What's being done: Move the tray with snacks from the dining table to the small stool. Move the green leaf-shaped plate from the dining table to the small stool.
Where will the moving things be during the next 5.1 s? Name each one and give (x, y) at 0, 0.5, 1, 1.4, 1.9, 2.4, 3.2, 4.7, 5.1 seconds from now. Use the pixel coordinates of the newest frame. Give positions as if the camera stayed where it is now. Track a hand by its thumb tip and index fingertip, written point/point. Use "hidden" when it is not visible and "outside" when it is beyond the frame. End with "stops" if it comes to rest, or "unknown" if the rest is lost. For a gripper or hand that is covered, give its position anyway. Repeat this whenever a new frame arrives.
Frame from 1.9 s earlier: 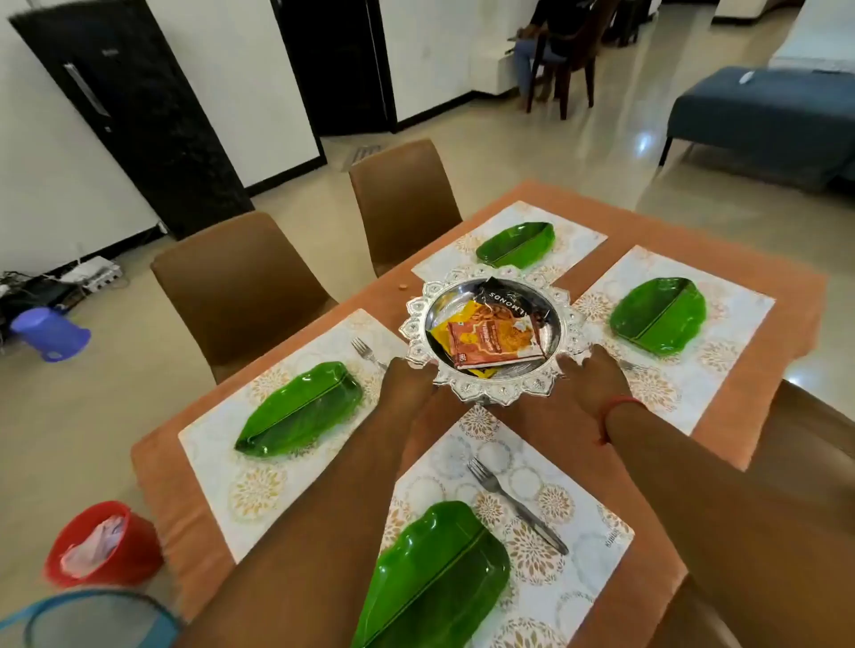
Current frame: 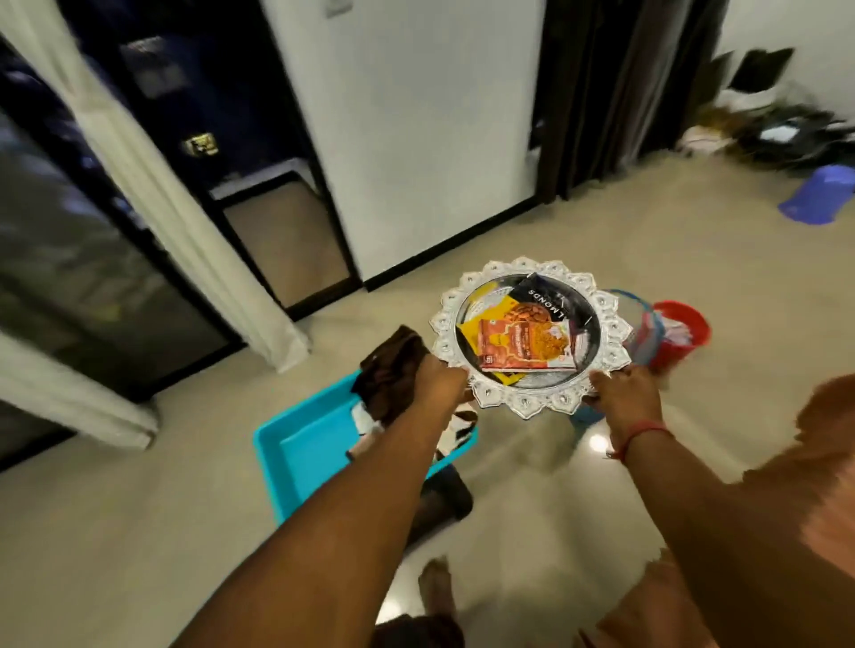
silver tray with snack packets: (529, 334) (311, 401) (283, 440) (285, 450) (286, 455) (281, 456) (306, 480) hidden hidden
right hand: (588, 374)/(602, 376) (391, 419)/(402, 411) (351, 455)/(358, 447) (347, 467)/(355, 459) (345, 479)/(347, 462) (343, 468)/(361, 464) (561, 428)/(595, 388) outside outside

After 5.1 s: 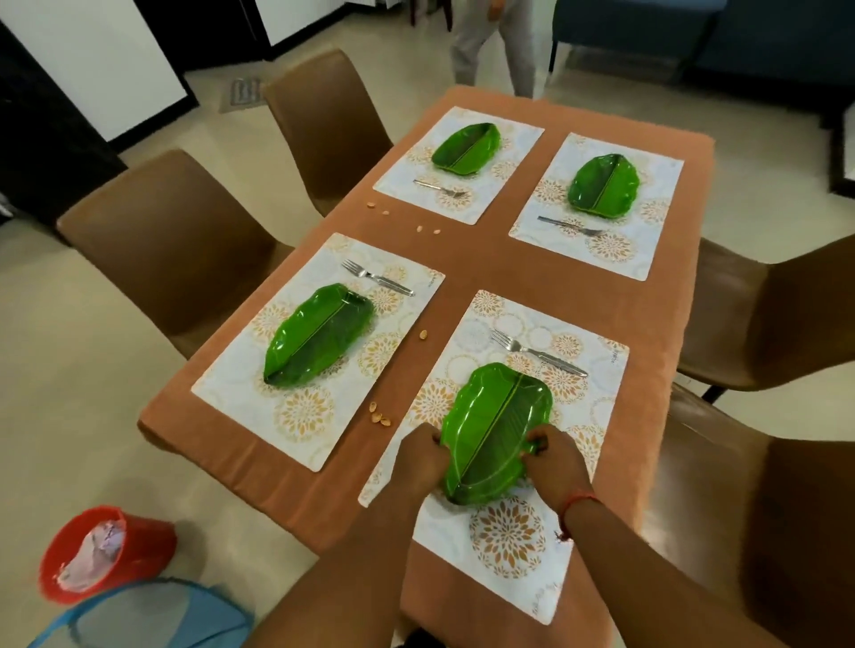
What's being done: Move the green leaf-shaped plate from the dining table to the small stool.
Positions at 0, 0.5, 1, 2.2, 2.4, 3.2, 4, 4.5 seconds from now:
green leaf-shaped plate: (494, 432) (405, 386) (296, 332) (283, 321) (280, 320) (155, 315) outside outside
left hand: (444, 449)/(446, 445) (367, 406)/(367, 407) (279, 353)/(272, 351) (270, 340)/(270, 337) (265, 340)/(266, 334) (159, 358)/(161, 353) outside outside
right hand: (524, 455)/(527, 441) (447, 415)/(463, 397) (353, 358)/(366, 347) (330, 360)/(352, 340) (326, 366)/(336, 354) (229, 352)/(225, 323) outside outside

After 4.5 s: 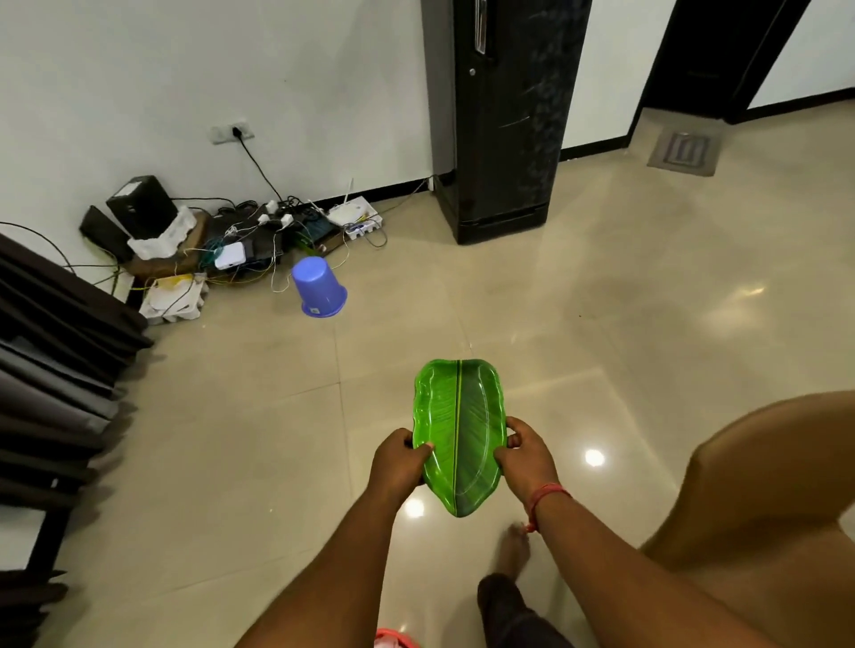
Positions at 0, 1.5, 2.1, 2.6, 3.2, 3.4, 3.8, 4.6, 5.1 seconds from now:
green leaf-shaped plate: (458, 434) (741, 204) outside outside outside outside outside outside outside
left hand: (428, 445)/(423, 448) (707, 206)/(705, 206) outside outside outside outside outside outside outside
right hand: (501, 458)/(490, 422) (762, 227)/(774, 202) outside outside outside outside outside outside outside

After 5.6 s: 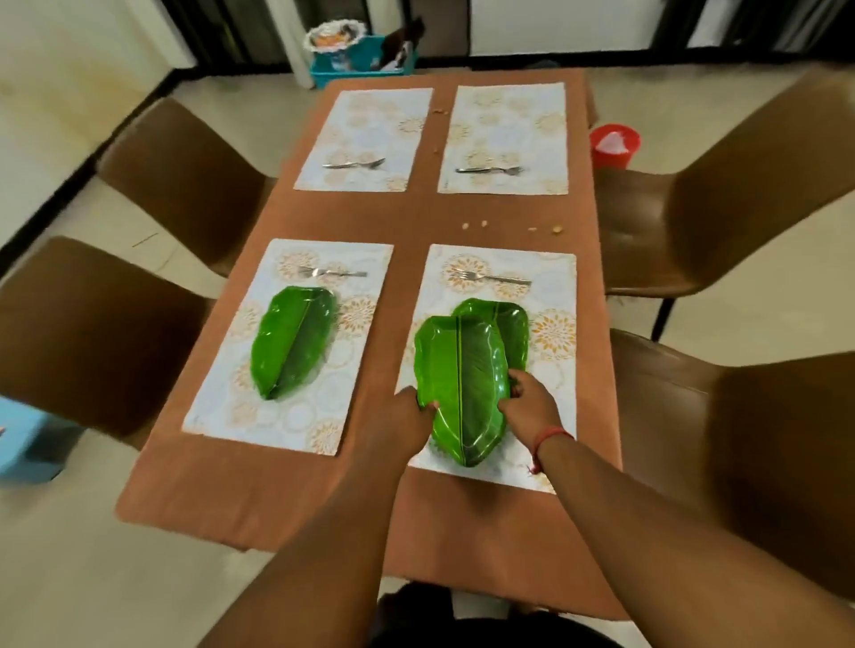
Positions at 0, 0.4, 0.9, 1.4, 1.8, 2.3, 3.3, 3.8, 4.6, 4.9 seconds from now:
green leaf-shaped plate: (461, 387) (485, 365) (484, 364) (459, 360) (349, 352) (281, 343) (280, 344) (208, 362) outside outside
left hand: (435, 400)/(419, 411) (455, 366)/(442, 369) (453, 371)/(441, 364) (430, 378)/(429, 371) (323, 373)/(320, 376) (249, 364)/(246, 364) (252, 367)/(260, 357) (189, 393)/(187, 377) outside outside
right hand: (504, 409)/(498, 377) (523, 391)/(519, 366) (519, 394)/(519, 361) (497, 391)/(488, 356) (387, 377)/(376, 346) (307, 373)/(307, 342) (300, 381)/(300, 359) (246, 395)/(230, 368) outside outside

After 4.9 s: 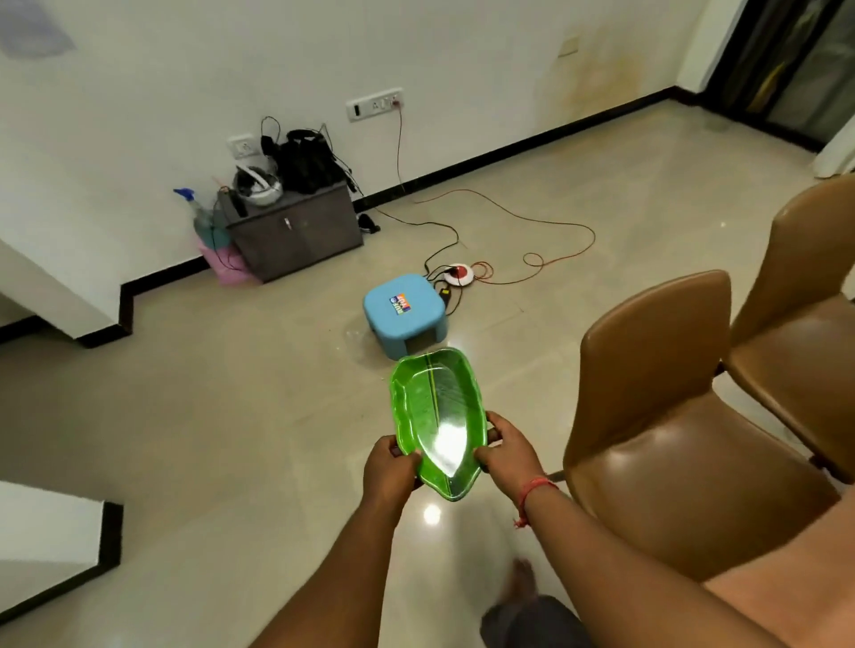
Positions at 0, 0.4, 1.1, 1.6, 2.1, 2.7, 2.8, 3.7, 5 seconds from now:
green leaf-shaped plate: (438, 421) (420, 283) (490, 163) (619, 112) (732, 74) outside outside outside outside
left hand: (418, 456)/(413, 443) (401, 321)/(397, 313) (472, 194)/(473, 191) (589, 147)/(591, 141) (700, 106)/(701, 104) outside outside outside outside
right hand: (480, 459)/(470, 421) (454, 314)/(443, 287) (502, 201)/(510, 182) (624, 147)/(630, 136) (725, 115)/(740, 105) outside outside outside outside

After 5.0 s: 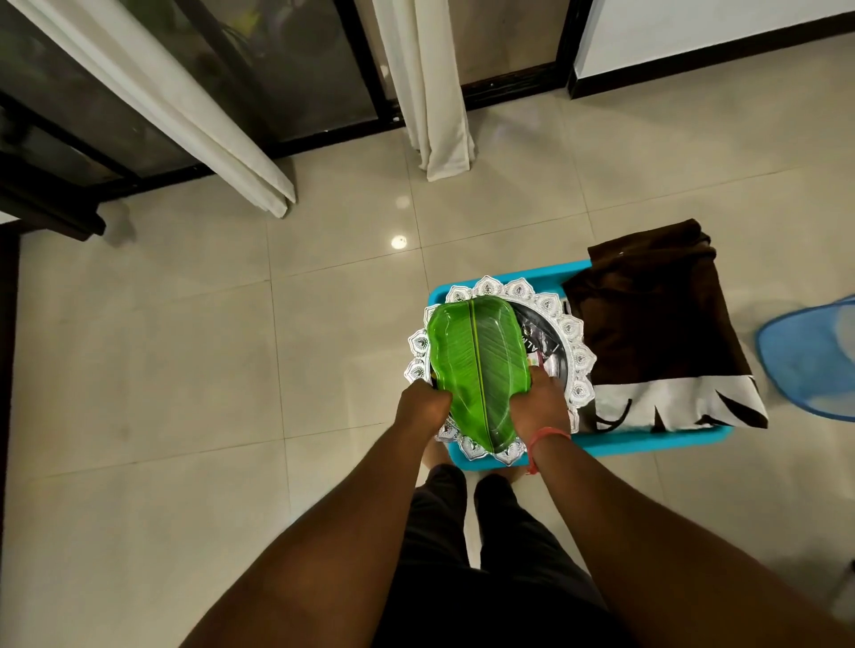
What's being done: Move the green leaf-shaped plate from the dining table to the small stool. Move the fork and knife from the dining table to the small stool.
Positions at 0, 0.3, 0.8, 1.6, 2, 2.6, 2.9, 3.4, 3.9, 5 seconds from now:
green leaf-shaped plate: (480, 371) (476, 373) (465, 404) hidden hidden hidden hidden hidden hidden hidden
left hand: (450, 398)/(444, 406) (440, 378)/(435, 377) (541, 374)/(549, 311) outside outside outside outside outside outside outside
right hand: (524, 402)/(520, 376) (531, 395)/(540, 366) (604, 399)/(668, 384) outside outside outside outside outside outside outside

